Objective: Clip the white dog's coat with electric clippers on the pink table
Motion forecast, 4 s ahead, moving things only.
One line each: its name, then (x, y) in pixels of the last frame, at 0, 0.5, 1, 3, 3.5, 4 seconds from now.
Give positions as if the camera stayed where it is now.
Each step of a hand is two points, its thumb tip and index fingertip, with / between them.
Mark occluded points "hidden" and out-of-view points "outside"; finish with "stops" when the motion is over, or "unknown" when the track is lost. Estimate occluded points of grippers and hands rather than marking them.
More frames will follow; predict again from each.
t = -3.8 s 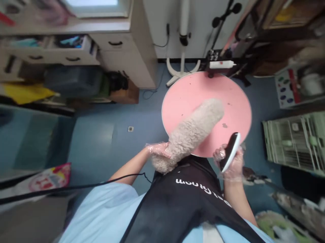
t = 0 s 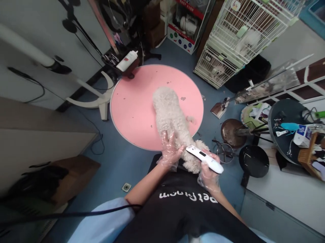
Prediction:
white fluffy dog: (173, 123) (172, 122) (171, 120) (172, 122) (164, 119) (173, 125)
white and black electric clippers: (205, 159) (196, 153) (189, 147) (174, 120) (162, 98) (170, 154)
left hand: (182, 146)/(173, 134) (183, 147)/(168, 133) (173, 149)/(175, 140) unknown
right hand: (203, 161)/(209, 156) (192, 157)/(199, 150) (190, 150)/(195, 148) (170, 123)/(179, 122) (156, 99)/(166, 97) (182, 160)/(181, 159)

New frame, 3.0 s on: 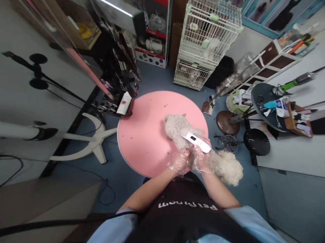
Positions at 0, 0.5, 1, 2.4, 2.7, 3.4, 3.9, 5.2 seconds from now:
white fluffy dog: (196, 143) (192, 145) (195, 145) (192, 144) (189, 144) (189, 141) (190, 141) (187, 136)
white and black electric clippers: (197, 141) (180, 127) (205, 173) (197, 164) (183, 154) (192, 159) (184, 146) (203, 162)
right hand: (195, 145)/(201, 141) (176, 130)/(183, 124) (220, 173)/(216, 173) (194, 165)/(198, 162) (180, 157)/(187, 155) (190, 159)/(197, 161) (180, 146)/(187, 146) (204, 164)/(207, 163)

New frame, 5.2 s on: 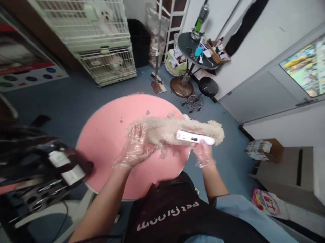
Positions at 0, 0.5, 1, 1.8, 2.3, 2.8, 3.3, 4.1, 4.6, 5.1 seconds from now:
white fluffy dog: (169, 130) (171, 130) (172, 130) (173, 131) (173, 132) (175, 133) stops
white and black electric clippers: (196, 138) (214, 134) (215, 136) (210, 140) (204, 143) (201, 147) (197, 145) (203, 145) (206, 144) (203, 145)
left hand: (155, 145)/(148, 126) (192, 137)/(194, 131) (189, 138)/(190, 131) (185, 139)/(188, 130) (182, 142)/(184, 130) (177, 138)/(178, 129) (172, 133)/(174, 127) (172, 131)/(172, 124) stops
right hand: (198, 139)/(198, 135) (214, 132)/(218, 130) (214, 136)/(217, 132) (210, 140)/(213, 137) (203, 146)/(206, 141) (199, 148)/(203, 144) (195, 147)/(198, 143) (202, 146)/(205, 143) (203, 146)/(207, 142) (204, 146)/(206, 142)

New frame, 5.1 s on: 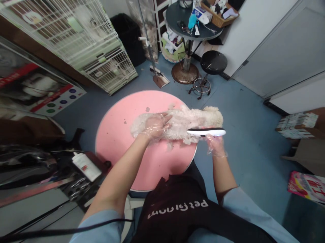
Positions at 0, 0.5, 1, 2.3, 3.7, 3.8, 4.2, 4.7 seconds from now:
white and black electric clippers: (206, 132) (207, 129) (204, 129) (190, 137) (186, 133) (186, 132) (173, 134) (161, 140)
left hand: (169, 124)/(170, 116) (183, 131)/(184, 119) (181, 134)/(183, 119) (163, 137)/(164, 119) (156, 140)/(154, 119) (156, 140)/(154, 119) (157, 140)/(155, 119) (154, 143)/(154, 120)
right hand: (207, 134)/(210, 128) (204, 130)/(209, 127) (201, 131)/(206, 128) (187, 137)/(190, 134) (179, 134)/(186, 128) (180, 133)/(188, 128) (169, 135)/(174, 129) (156, 143)/(165, 136)

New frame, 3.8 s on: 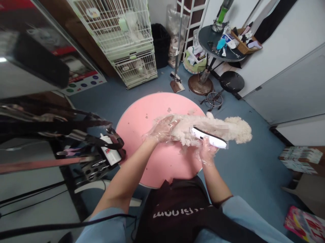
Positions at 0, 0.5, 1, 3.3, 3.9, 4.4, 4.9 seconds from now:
white fluffy dog: (193, 128) (196, 127) (196, 128) (203, 131) stops
white and black electric clippers: (209, 138) (196, 137) (185, 139) hidden (200, 148) (202, 146) (203, 145)
left hand: (176, 139)/(177, 120) (177, 140)/(178, 120) (174, 141)/(177, 120) (201, 130)/(199, 123) (200, 129)/(195, 124) (194, 129)/(192, 120) (196, 130)/(191, 122)
right hand: (204, 137)/(210, 134) (193, 136)/(196, 132) (181, 142)/(189, 136) unknown

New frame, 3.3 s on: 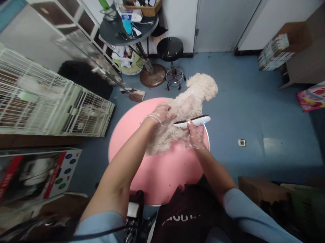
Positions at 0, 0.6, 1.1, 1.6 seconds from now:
left hand: (177, 116)/(172, 110) (176, 115)/(170, 114) (171, 121)/(164, 114) (172, 120)/(165, 117)

